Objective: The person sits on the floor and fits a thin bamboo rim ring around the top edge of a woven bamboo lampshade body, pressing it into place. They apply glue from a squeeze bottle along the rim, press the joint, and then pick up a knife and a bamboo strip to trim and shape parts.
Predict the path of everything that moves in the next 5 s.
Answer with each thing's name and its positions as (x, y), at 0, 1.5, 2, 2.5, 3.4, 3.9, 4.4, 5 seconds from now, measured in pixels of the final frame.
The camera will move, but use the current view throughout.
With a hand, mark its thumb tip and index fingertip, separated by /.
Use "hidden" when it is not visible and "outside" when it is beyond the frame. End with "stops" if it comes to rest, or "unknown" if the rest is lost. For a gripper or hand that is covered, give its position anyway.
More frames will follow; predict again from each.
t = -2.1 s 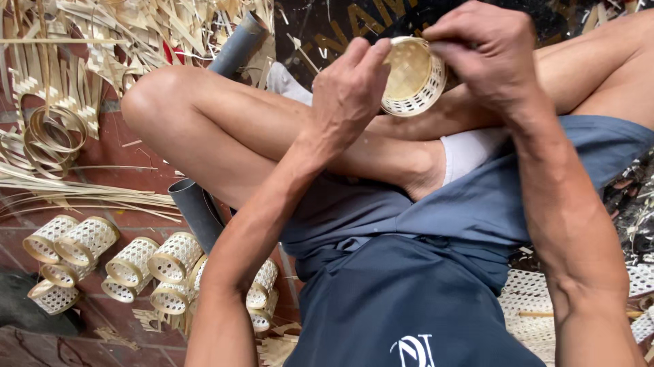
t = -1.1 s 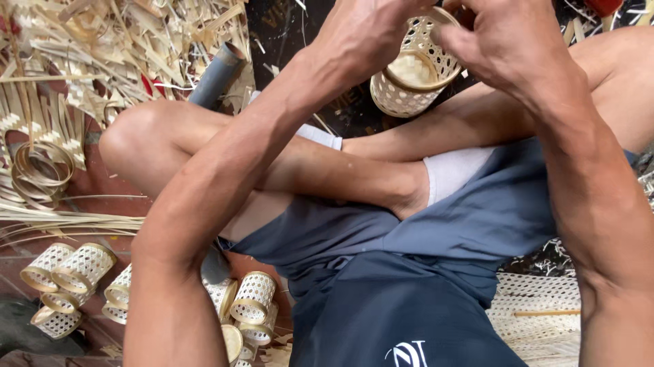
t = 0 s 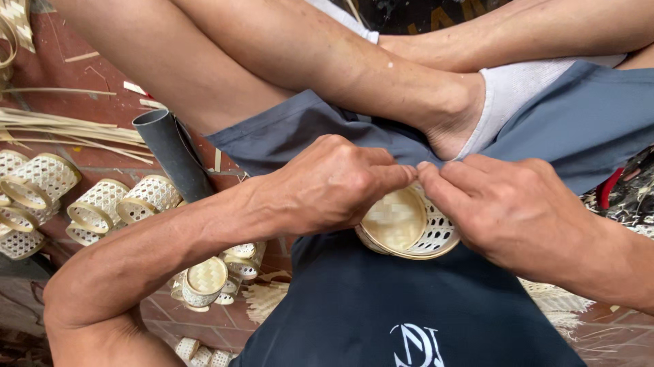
small woven bamboo lampshade body: (409, 216) (419, 223) outside outside outside outside outside outside
flat curved bamboo rim strip: (411, 255) (462, 276) (511, 10) outside outside outside (439, 110) (423, 142)
left hand: (380, 190)/(414, 171) (387, 192)/(403, 170) outside outside outside outside (379, 16)/(422, 26) (489, 77)/(499, 68)
right hand: (457, 208)/(425, 168) (460, 223)/(455, 188) outside outside outside outside (584, 78)/(578, 67) (548, 43)/(544, 23)

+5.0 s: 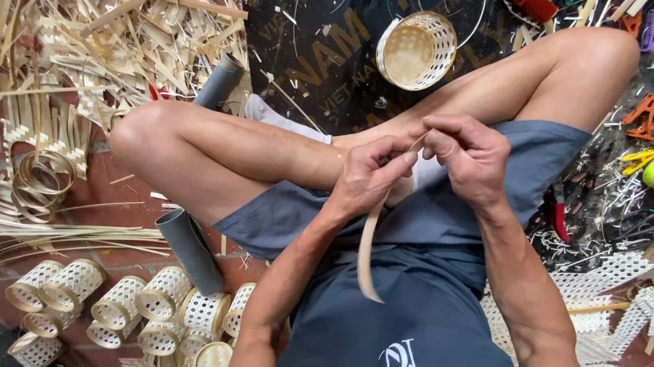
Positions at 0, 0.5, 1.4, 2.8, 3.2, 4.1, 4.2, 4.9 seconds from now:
small woven bamboo lampshade body: (416, 51) (416, 51) (416, 51) (416, 51) (416, 51) (375, 74) (375, 70) (376, 68)
flat curved bamboo rim strip: (376, 209) (357, 209) (478, 171) (490, 115) (450, 144) (380, 110) (380, 105) (381, 103)
left hand: (411, 157)/(419, 150) (393, 143)/(403, 143) (390, 67)/(382, 63) (341, 61)/(339, 42) (328, 59)/(338, 46) (350, 114)/(355, 103) (350, 110)/(355, 98) (363, 111)/(371, 92)
right hand: (434, 135)/(428, 124) (400, 135)/(400, 129) (546, 106)/(539, 103) (597, 111)/(568, 131) (583, 128)/(557, 119) (392, 119)/(393, 110) (393, 116)/(395, 106) (396, 114)/(391, 101)

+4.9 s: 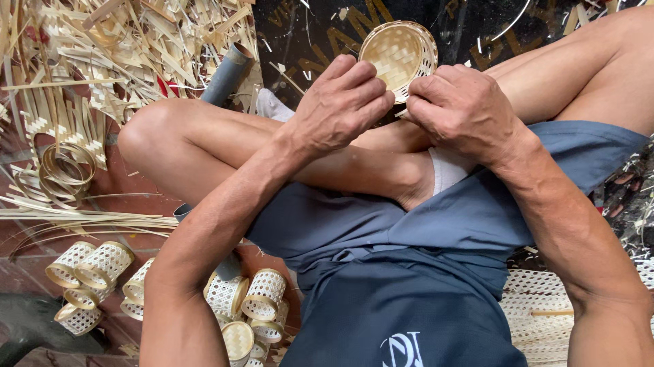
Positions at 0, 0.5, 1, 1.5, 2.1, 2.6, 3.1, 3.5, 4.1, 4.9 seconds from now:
small woven bamboo lampshade body: (399, 60) (396, 63) (397, 64) (394, 61) (416, 77) (404, 67) (402, 76) (402, 76) (393, 51) (398, 56)
flat curved bamboo rim strip: (403, 104) (403, 106) (402, 104) (401, 105) (539, 103) (533, 93) (454, 107) (436, 106) (414, 105) (411, 100)
left hand: (381, 114)/(391, 93) (385, 100)/(383, 99) (384, 101)/(379, 102) (376, 102)/(376, 98) (392, 95)/(369, 63) (423, 31)/(434, 27) (324, 102)/(337, 82) (368, 124)/(375, 115) (394, 126)/(406, 112) (393, 103)/(400, 91)
right hand: (419, 116)/(414, 101) (421, 114)/(415, 101) (424, 114)/(420, 102) (422, 114)/(417, 100) (641, 192)/(624, 189) outside/(652, 187) (648, 83)/(620, 88) (518, 177)/(512, 167) (440, 111)/(434, 104) (440, 107)/(434, 98)

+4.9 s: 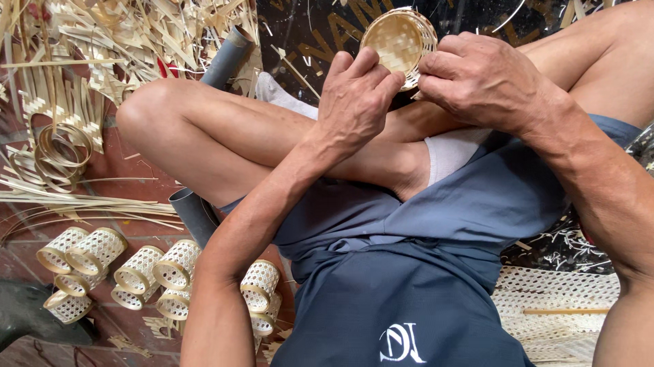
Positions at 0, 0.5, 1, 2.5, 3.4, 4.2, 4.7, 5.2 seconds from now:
small woven bamboo lampshade body: (399, 49) (395, 84) (391, 119) (406, 197) (400, 201) (401, 202) (384, 157) (387, 83)
flat curved bamboo rim strip: (409, 86) (402, 108) (395, 132) (394, 241) (396, 241) (391, 243) (385, 198) (382, 105)
left hand: (391, 88)/(398, 76) (388, 95)/(390, 90) (366, 133)/(368, 117) (371, 261)/(366, 256) (370, 254)/(386, 233) (360, 265)/(352, 260) (358, 213)/(348, 212) (347, 85)/(344, 63)

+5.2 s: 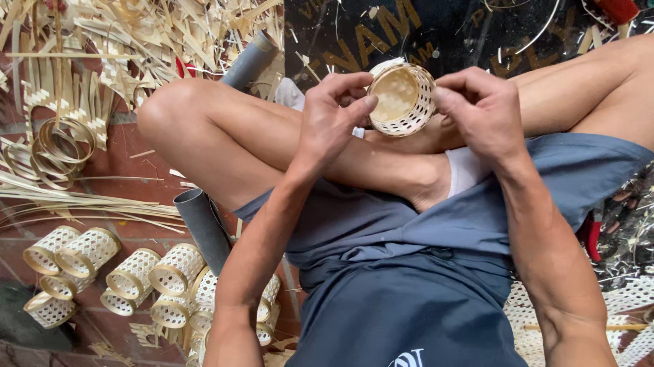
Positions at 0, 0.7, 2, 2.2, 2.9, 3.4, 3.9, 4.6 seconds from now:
small woven bamboo lampshade body: (402, 98) (421, 109) (414, 99) (419, 94) (422, 94) (421, 96) (423, 101) (417, 101)
flat curved bamboo rim strip: (409, 120) (425, 115) (419, 132) (426, 127) (429, 126) (428, 128) (428, 134) (423, 133)
thin curved bamboo strip: (547, 25) (547, 25) (539, 35) (538, 37) (544, 87) (511, 99) (504, 115) (480, 107)
left hand: (376, 99)/(373, 77) (401, 138)/(398, 116) (388, 94)/(390, 76) (389, 96)/(392, 74) (395, 95)/(398, 72) (395, 89)/(399, 74) (396, 84)/(399, 82) (396, 83)/(394, 81)
right hand: (434, 94)/(434, 82) (444, 125)/(453, 105) unknown

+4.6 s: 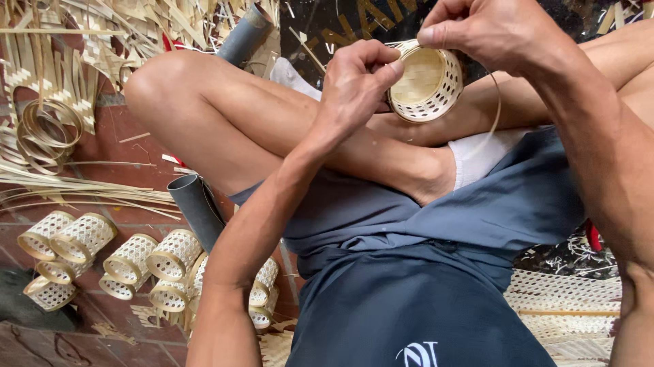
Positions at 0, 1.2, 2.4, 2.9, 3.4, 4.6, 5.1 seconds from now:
small woven bamboo lampshade body: (424, 82) (410, 95) (409, 101) (417, 87) (418, 89) (422, 90) (419, 97)
flat curved bamboo rim strip: (429, 117) (415, 132) (410, 134) (424, 124) (420, 128) (424, 127) (415, 133)
thin curved bamboo strip: (497, 90) (491, 122) (479, 129) (500, 101) (448, 43) (408, 57) (404, 66)
left hand: (402, 61)/(399, 58) (398, 74)/(387, 76) (387, 75)/(382, 80) (384, 84)/(382, 73) (390, 71)/(389, 70) (392, 93)/(395, 65) (389, 75)/(394, 70)
right hand: (417, 40)/(417, 43) (411, 71)/(418, 59) (408, 78)/(418, 75) (418, 52)/(429, 60) unknown

